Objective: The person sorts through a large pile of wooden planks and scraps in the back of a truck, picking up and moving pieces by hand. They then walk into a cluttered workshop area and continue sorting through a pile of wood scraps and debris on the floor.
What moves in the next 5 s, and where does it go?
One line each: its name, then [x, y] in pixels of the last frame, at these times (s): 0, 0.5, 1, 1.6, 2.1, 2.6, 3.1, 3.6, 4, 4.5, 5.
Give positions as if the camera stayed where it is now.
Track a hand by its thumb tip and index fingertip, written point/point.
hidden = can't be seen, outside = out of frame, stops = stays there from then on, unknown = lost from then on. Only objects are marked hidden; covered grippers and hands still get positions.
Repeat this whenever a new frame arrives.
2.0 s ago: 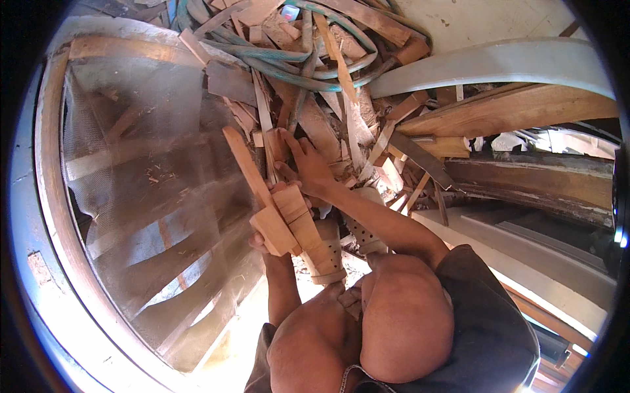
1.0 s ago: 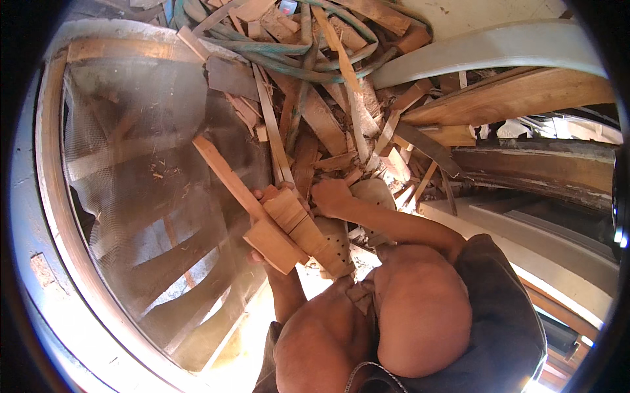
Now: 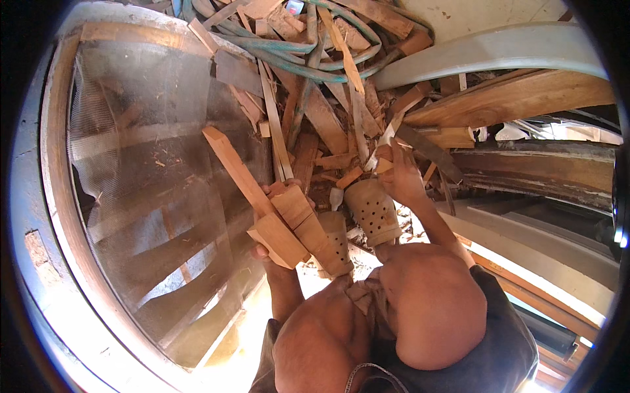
bundle of wood offcuts: [281, 224] [293, 217] [300, 210] [313, 192] [311, 197] [316, 195] [346, 177] [360, 172] [366, 165] [345, 181] [393, 176]
handful of reddish wood blocks: [384, 160] [356, 180] [352, 186] [402, 157] [401, 147] [383, 144] [383, 141] [383, 136] [384, 128] [402, 151] [437, 162]
pale splintered wood strip: [389, 133] [389, 133] [389, 133] [389, 133] [384, 100] [385, 91] [375, 85] [362, 81] [356, 77] [365, 81] [365, 81]
left hand: [260, 254]/[266, 181] [267, 249]/[274, 174] [276, 241]/[285, 171] [297, 206]/[301, 167] [289, 211]/[304, 173] [299, 210]/[308, 170] [347, 179]/[341, 154] [365, 174]/[359, 154] [367, 166]/[368, 153] [336, 188]/[346, 170] [389, 179]/[398, 161]
right hand: [379, 181]/[387, 151] [349, 204]/[339, 188] [354, 201]/[351, 171] [407, 148]/[421, 140] [377, 148]/[412, 138] [368, 162]/[401, 126] [373, 162]/[403, 122] [377, 156]/[395, 117] [377, 149]/[383, 113] [404, 168]/[399, 141] [434, 163]/[443, 155]

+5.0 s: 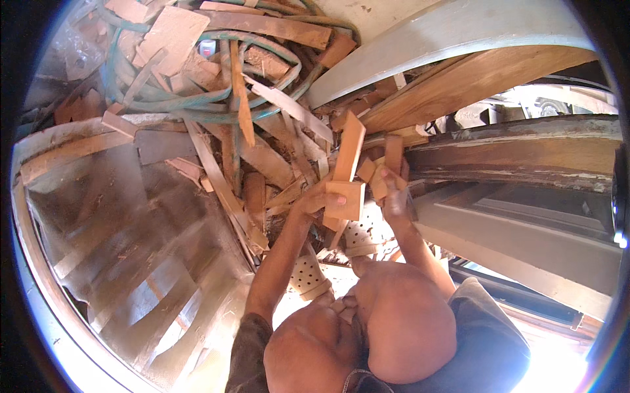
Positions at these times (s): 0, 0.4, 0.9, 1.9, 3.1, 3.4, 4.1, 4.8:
bundle of wood offcuts: [344, 195] [352, 191] [360, 192] [302, 211] [279, 207] [283, 209] [279, 209] [268, 213]
handful of reddish wood blocks: [388, 167] [381, 164] [388, 165] [326, 190] [310, 195] [301, 197] [288, 211] [267, 203]
left hand: [338, 201]/[347, 176] [354, 198]/[361, 173] [361, 194]/[366, 170] [293, 213]/[309, 193] [246, 213]/[263, 185] [244, 215]/[264, 183] [238, 228]/[250, 195] [227, 223]/[247, 190]
right hand: [384, 170]/[394, 156] [369, 173]/[389, 158] [380, 172]/[390, 159] [331, 212]/[331, 171] [323, 222]/[312, 174] [315, 228]/[304, 173] [302, 253]/[288, 193] [313, 260]/[304, 184]

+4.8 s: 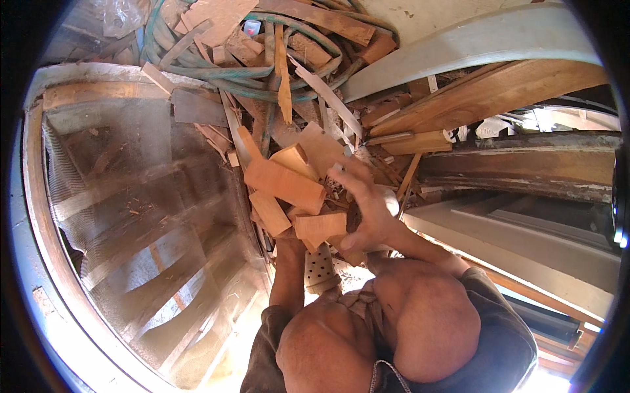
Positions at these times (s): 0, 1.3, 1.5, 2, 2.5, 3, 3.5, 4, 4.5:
bundle of wood offcuts: [290, 196] [287, 185] [289, 185] [291, 189] [302, 201] [309, 199] [292, 170] [292, 173] [348, 184]
yellow grooved wood plank: [418, 143] [321, 164] [322, 163] [323, 171] [339, 182] [348, 178] [330, 145] [337, 156] [394, 182]
handful of reddish wood blocks: [290, 187] [292, 162] [288, 160] [294, 155] [308, 176] [314, 171] [293, 138] [303, 143] [366, 162]
left hand: [247, 200]/[271, 172] [258, 194]/[272, 179] [267, 193]/[277, 180] [276, 198]/[283, 185] [289, 209]/[300, 197] [307, 210]/[309, 197] [286, 182]/[289, 169] [285, 189]/[293, 172] [339, 197]/[349, 188]
right hand: [337, 243]/[337, 166] [297, 141]/[321, 115] [302, 156]/[322, 140] [309, 173]/[322, 140] [329, 175]/[325, 169] [343, 167]/[333, 162] [324, 127]/[313, 133] [339, 137]/[321, 138] [411, 161]/[381, 155]

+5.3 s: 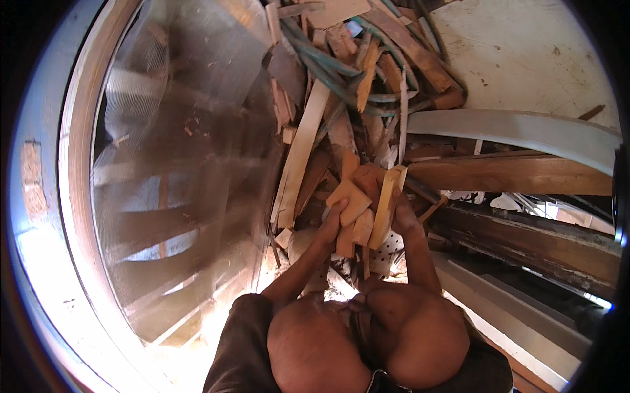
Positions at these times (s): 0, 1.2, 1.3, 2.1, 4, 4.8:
bundle of wood offcuts: [354, 201] outside outside [318, 0] hidden outside
yellow grooved wood plank: [388, 204] outside outside [355, 4] hidden outside
handful of reddish wood blocks: [369, 182] outside outside outside hidden outside
left hand: [344, 200]/[357, 200] outside outside outside unknown
right hand: [398, 187]/[380, 182] outside outside outside unknown

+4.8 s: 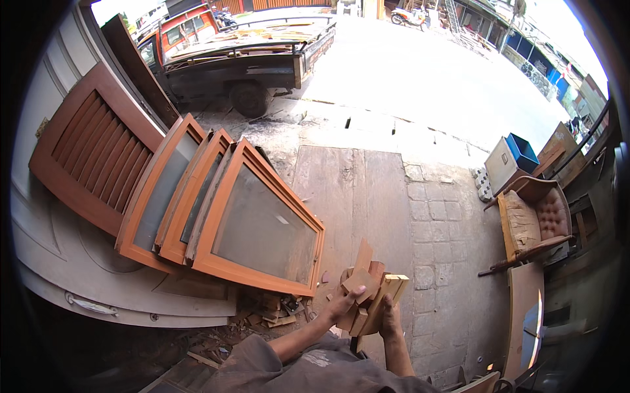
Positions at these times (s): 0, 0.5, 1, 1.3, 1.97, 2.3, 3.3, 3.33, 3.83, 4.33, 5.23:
bundle of wood offcuts: [360, 287] [397, 159] [384, 86] [376, 66] [364, 35] [356, 27] [318, 7] [317, 8] [309, 26] [314, 21] hidden
yellow grooved wood plank: [384, 303] [414, 179] [398, 98] [388, 78] [374, 42] [365, 32] [319, 9] [319, 10] [311, 27] [313, 28] hidden
handful of reddish wood blocks: [375, 274] [406, 153] [386, 85] [378, 65] [367, 32] [358, 25] [313, 6] [312, 8] hidden hidden hidden
left hand: [364, 288]/[359, 274] [399, 154]/[392, 155] [384, 86]/[378, 88] [376, 65]/[372, 66] [364, 32]/[362, 35] [357, 24]/[355, 27] [315, 7]/[313, 10] [314, 8]/[312, 12] [307, 26]/[304, 31] [315, 21]/[309, 23] [347, 47]/[346, 51]
right hand: [388, 296]/[381, 290] [418, 166]/[410, 173] [396, 90]/[392, 99] [388, 70]/[384, 77] [374, 35]/[370, 40] [365, 26]/[362, 31] [319, 7]/[314, 11] [317, 8]/[313, 13] [308, 26]/[307, 31] [309, 24]/[307, 25] [316, 29]/[312, 31]

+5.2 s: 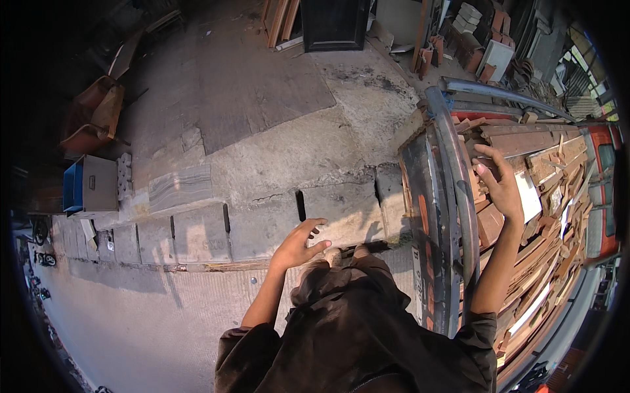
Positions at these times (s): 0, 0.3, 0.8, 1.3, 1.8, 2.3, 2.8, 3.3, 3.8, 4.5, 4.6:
left hand: [329, 245]/[324, 223] [296, 173]/[292, 163] [205, 185]/[199, 186] [167, 114]/[165, 118] [167, 46]/[168, 49] [170, 40]/[169, 45] [194, 3]/[193, 7] outside outside outside outside
right hand: [478, 166]/[477, 149] [307, 52]/[309, 48] [232, 67]/[237, 70] [251, 72]/[263, 76] [222, 41]/[229, 42] [218, 16]/[223, 20] [236, 1]/[238, 5] outside outside outside outside

